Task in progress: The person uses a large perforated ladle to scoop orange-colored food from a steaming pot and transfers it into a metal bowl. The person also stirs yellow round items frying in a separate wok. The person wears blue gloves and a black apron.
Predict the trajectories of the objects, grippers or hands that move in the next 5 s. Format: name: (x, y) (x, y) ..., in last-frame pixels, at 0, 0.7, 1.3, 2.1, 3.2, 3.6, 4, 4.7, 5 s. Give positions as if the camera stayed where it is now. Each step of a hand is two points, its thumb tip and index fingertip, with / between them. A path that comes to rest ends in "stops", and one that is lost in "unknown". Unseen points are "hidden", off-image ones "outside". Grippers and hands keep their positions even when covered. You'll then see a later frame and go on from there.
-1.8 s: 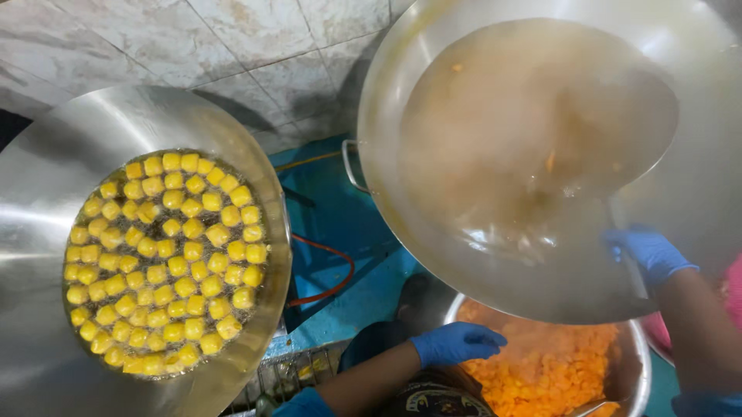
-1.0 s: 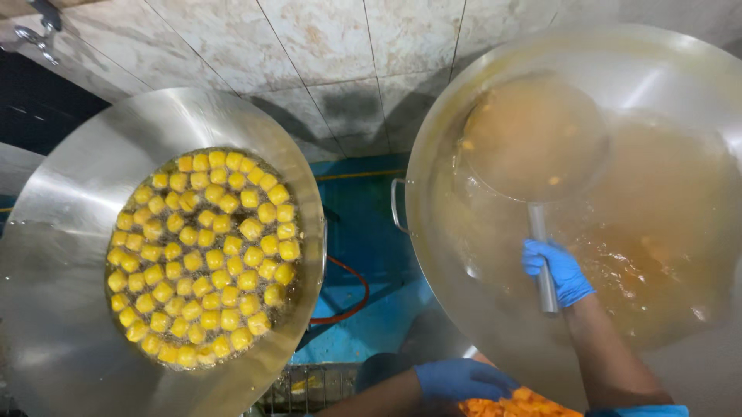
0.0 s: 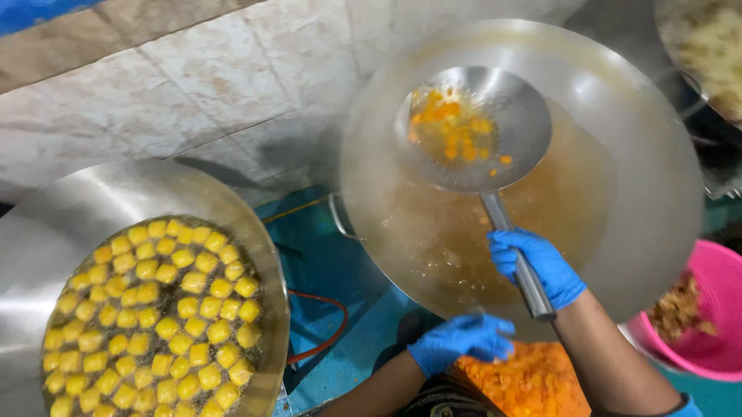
large perforated metal ladle: (475, 130) (541, 239) (664, 178) (741, 394) outside outside outside outside outside
scoop of carrot slices: (454, 127) (520, 227) (640, 147) (710, 357) (615, 384) (627, 401) (619, 411) (652, 407) hidden
left hand: (494, 326)/(510, 330) (570, 366)/(576, 366) (619, 360)/(623, 350) outside outside/(667, 410) outside outside outside/(634, 415) (585, 403)/(603, 405)
right hand: (499, 236)/(493, 238) (565, 379)/(556, 380) (591, 371)/(578, 366) outside outside outside outside outside outside

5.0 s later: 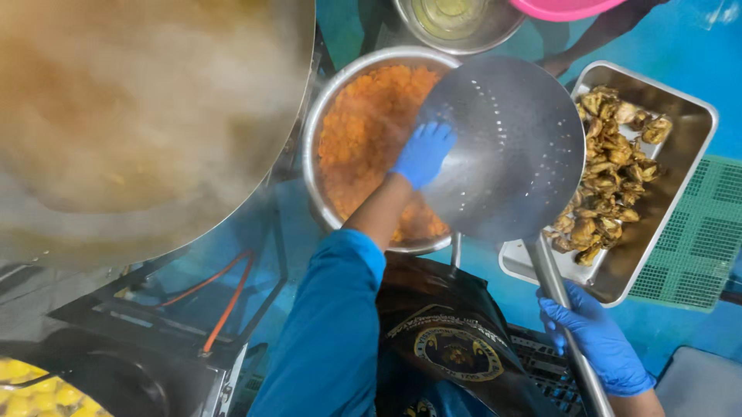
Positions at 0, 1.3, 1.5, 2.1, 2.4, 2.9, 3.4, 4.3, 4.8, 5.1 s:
large perforated metal ladle: (501, 147) (396, 6) outside outside (133, 58) outside outside outside hidden hidden
left hand: (439, 151)/(451, 137) (387, 226)/(390, 218) (371, 242)/(377, 235) (286, 300)/(293, 269) (274, 310)/(283, 276) (246, 313)/(268, 294) (151, 315)/(180, 307) (72, 192)/(106, 180) outside outside
right hand: (543, 302)/(537, 299) (475, 234)/(471, 213) (398, 125)/(401, 119) (331, 90)/(348, 82) (274, 136)/(284, 126) (157, 193)/(161, 184) (74, 186)/(84, 181) (128, 227)/(133, 208) (368, 262)/(373, 261) (390, 267)/(395, 270)

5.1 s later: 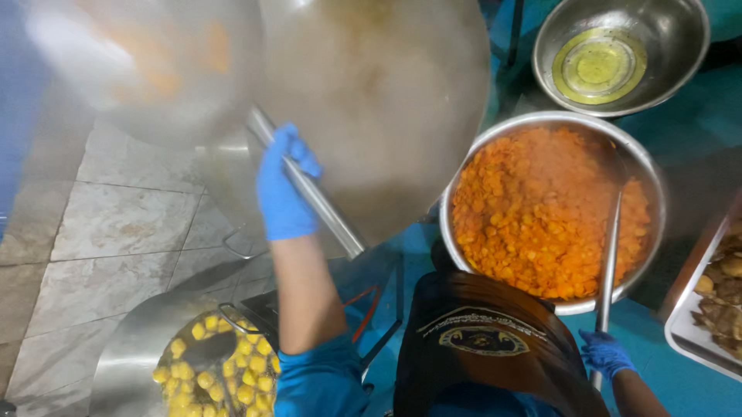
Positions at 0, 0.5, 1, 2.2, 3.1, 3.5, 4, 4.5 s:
large perforated metal ladle: (145, 41) (419, 88) (617, 143) (628, 169) (553, 92) (402, 36) (393, 74) (366, 132)
scoop of carrot slices: (156, 60) (399, 112) (621, 149) hidden hidden hidden hidden hidden
left hand: (282, 139)/(290, 135) (485, 207)/(487, 208) (588, 250)/(590, 243) (675, 196)/(673, 181) (501, 232)/(500, 238) (487, 258)/(494, 262) (463, 281)/(467, 266) (461, 283)/(464, 265)
right hand: (570, 328)/(575, 334) (555, 263)/(540, 259) (644, 305)/(664, 292) (667, 336)/(674, 328) (666, 259)/(674, 253) (501, 99)/(515, 96) (472, 103)/(482, 101) (453, 158)/(456, 154)

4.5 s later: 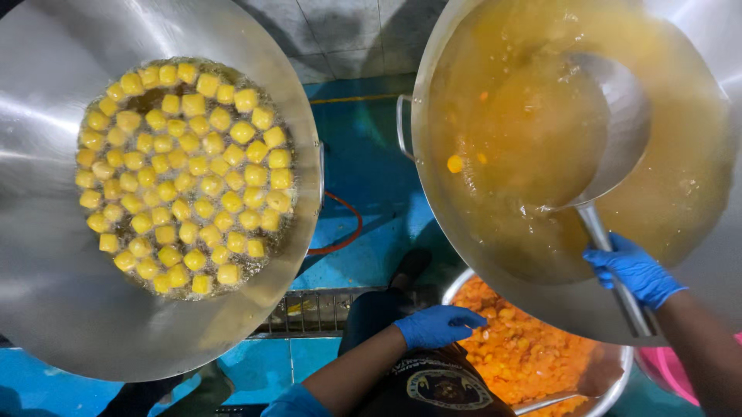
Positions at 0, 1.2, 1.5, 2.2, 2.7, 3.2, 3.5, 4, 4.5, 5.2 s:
large perforated metal ladle: (568, 133) (506, 152) (532, 175) outside outside outside outside outside outside outside
scoop of carrot slices: hidden (457, 149) (490, 151) outside (730, 314) outside outside outside outside hidden
left hand: (468, 335)/(484, 325) (484, 316)/(499, 315) (520, 316)/(530, 315) (651, 404)/(652, 404) outside outside outside outside outside outside
right hand: (586, 255)/(588, 252) (519, 307)/(512, 295) (513, 340)/(505, 324) (602, 408)/(600, 396) outside outside outside outside outside outside

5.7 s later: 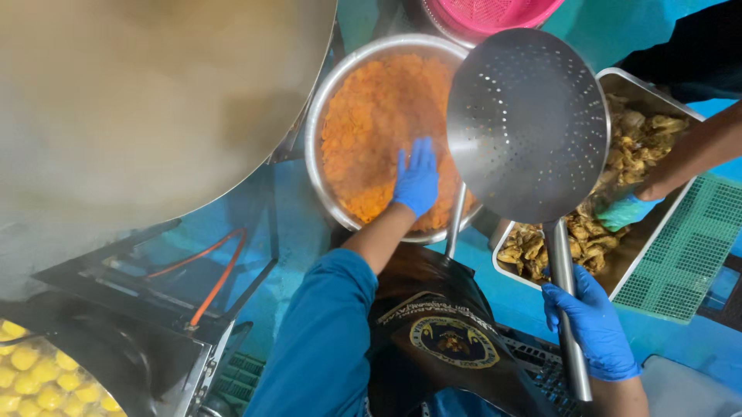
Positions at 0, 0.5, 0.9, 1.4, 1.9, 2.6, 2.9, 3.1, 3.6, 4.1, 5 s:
large perforated metal ladle: (527, 125) (483, 118) (427, 5) outside (187, 31) outside outside outside outside hidden (188, 61)
scoop of carrot slices: hidden hidden hidden hidden hidden hidden outside outside outside hidden (173, 42)
left hand: (436, 175)/(441, 145) (416, 209)/(391, 184) (379, 225)/(382, 215) (340, 249)/(349, 228) (302, 281)/(315, 253) (181, 284)/(212, 292) (104, 245)/(104, 225) (119, 178)/(152, 167) outside/(25, 146) outside (243, 268)/(241, 244)
right hand: (546, 286)/(548, 276) (511, 274)/(515, 265) (493, 229)/(489, 218) outside (312, 108)/(321, 103) (156, 195)/(164, 189) (140, 205)/(149, 199) (138, 214)/(139, 199) (183, 240)/(180, 229) (388, 243)/(396, 248) (395, 149)/(406, 116)

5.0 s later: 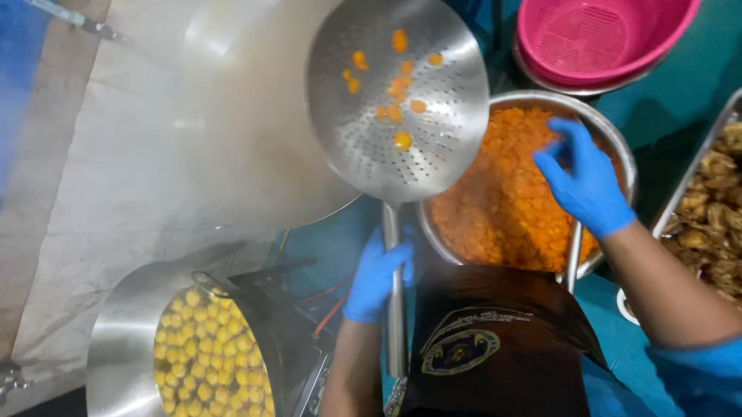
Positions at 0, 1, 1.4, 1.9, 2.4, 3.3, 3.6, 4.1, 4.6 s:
large perforated metal ladle: (398, 98) (519, 158) (491, 164) (489, 167) (476, 164) (376, 51) outside (331, 9) (289, 82)
scoop of carrot slices: (392, 88) (499, 157) (507, 161) hidden hidden hidden hidden hidden hidden
left hand: (409, 246)/(407, 231) (462, 270)/(455, 260) (449, 271)/(441, 255) (445, 278)/(439, 265) (443, 278)/(439, 266) (436, 204)/(435, 172) (396, 250)/(401, 226) (386, 278)/(388, 264) (397, 272)/(397, 251)
right hand: (545, 165)/(556, 136) (511, 150)/(523, 138) (507, 196)/(509, 196) (497, 192)/(497, 189) (467, 196)/(466, 187) (426, 223)/(418, 198) (428, 101)/(438, 94) (410, 64)/(423, 61) (362, 124)/(370, 124)

